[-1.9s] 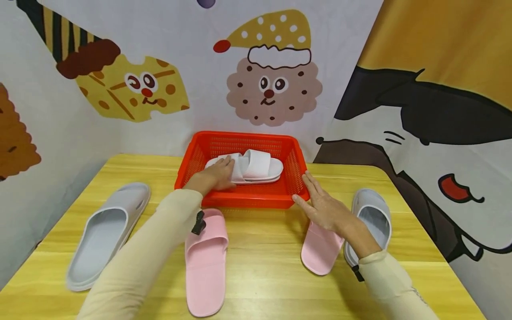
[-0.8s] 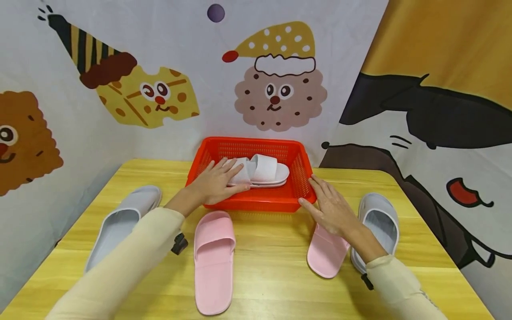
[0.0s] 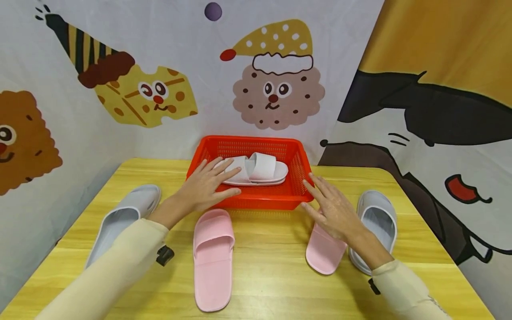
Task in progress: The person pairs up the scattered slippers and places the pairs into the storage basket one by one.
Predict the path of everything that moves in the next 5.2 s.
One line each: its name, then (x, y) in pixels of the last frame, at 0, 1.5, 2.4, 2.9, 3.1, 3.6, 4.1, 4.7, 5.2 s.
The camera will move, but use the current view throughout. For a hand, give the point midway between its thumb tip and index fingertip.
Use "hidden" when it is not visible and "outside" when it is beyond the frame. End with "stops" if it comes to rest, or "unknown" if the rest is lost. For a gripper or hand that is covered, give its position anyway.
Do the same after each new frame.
pink slipper: (326, 239) (326, 239) (326, 239) (326, 239) (326, 239) (322, 238) (318, 240) (312, 241) (311, 241)
left hand: (240, 180) (226, 221) (228, 243) (227, 242) (226, 242) (228, 244) (226, 242) (224, 244) (223, 245)
right hand: (305, 195) (313, 212) (324, 218) (320, 218) (318, 218) (318, 221) stops

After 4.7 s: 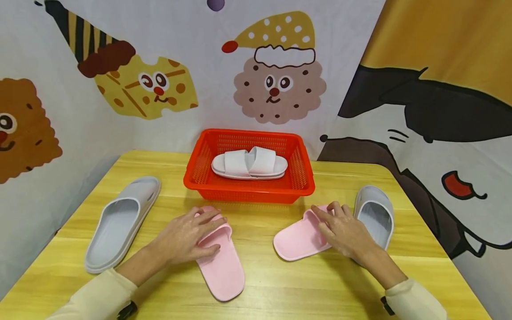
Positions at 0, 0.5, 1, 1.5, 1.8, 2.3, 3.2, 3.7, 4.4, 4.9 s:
pink slipper: (310, 234) (309, 234) (309, 234) (310, 234) (310, 234) (309, 234) (305, 238) (303, 241) (302, 243) (297, 242)
left hand: (223, 236) (223, 237) (217, 248) (208, 237) (209, 238) (209, 242) (214, 246) (213, 244) (208, 242) (213, 244)
right hand: (317, 217) (318, 217) (317, 227) (319, 229) (320, 229) (319, 230) (316, 235) (314, 240) (315, 241) (309, 241)

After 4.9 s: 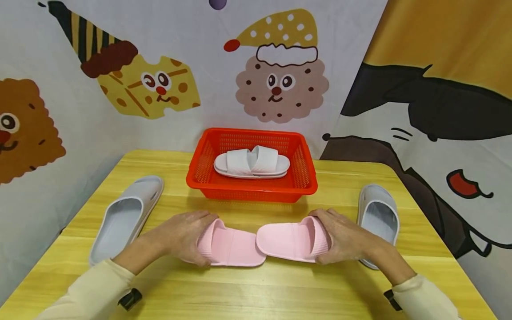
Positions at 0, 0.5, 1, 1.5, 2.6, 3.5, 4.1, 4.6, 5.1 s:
pink slipper: (220, 245) (221, 243) (226, 243) (229, 243) (230, 247) (233, 248) (235, 248) stops
pink slipper: (300, 241) (291, 242) (287, 242) (284, 242) (276, 247) (271, 248) (267, 248) (264, 249) (262, 249)
left hand: (215, 244) (218, 241) (224, 242) (228, 242) (233, 249) (236, 251) (239, 250) stops
right hand: (312, 240) (304, 241) (300, 242) (298, 242) (289, 247) (283, 249) (277, 246) (273, 247) (270, 246)

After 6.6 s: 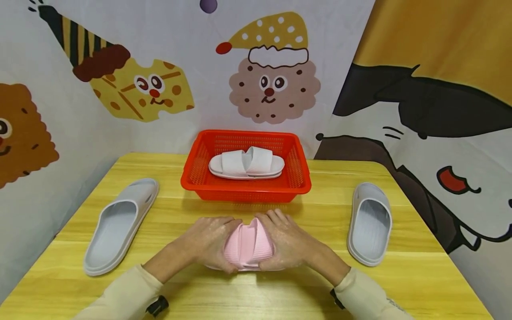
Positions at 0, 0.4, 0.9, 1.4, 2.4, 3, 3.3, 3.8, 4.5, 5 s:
right hand: (257, 243) (256, 240) (256, 238) (256, 245) (254, 235) (255, 216) (262, 203) (276, 191) (292, 181) (295, 178)

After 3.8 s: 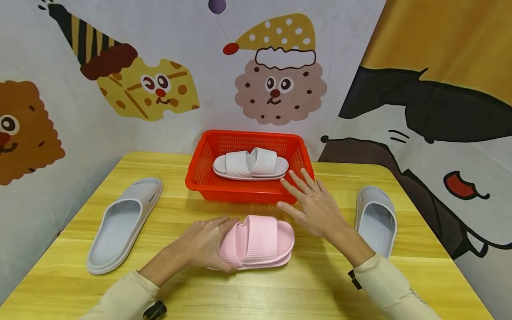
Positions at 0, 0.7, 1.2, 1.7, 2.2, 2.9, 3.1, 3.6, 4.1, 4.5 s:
pink slipper: (236, 245) (236, 246) (236, 248) (237, 248) (235, 245) (235, 241) (236, 238) (237, 230) (236, 223) (235, 211)
pink slipper: (258, 242) (257, 242) (259, 245) (260, 245) (256, 242) (256, 238) (257, 234) (257, 227) (257, 220) (256, 208)
left hand: (238, 245) (238, 246) (241, 248) (241, 248) (235, 246) (235, 242) (235, 237) (235, 229) (236, 222) (233, 211)
right hand: (281, 193) (297, 183) (300, 180) unknown

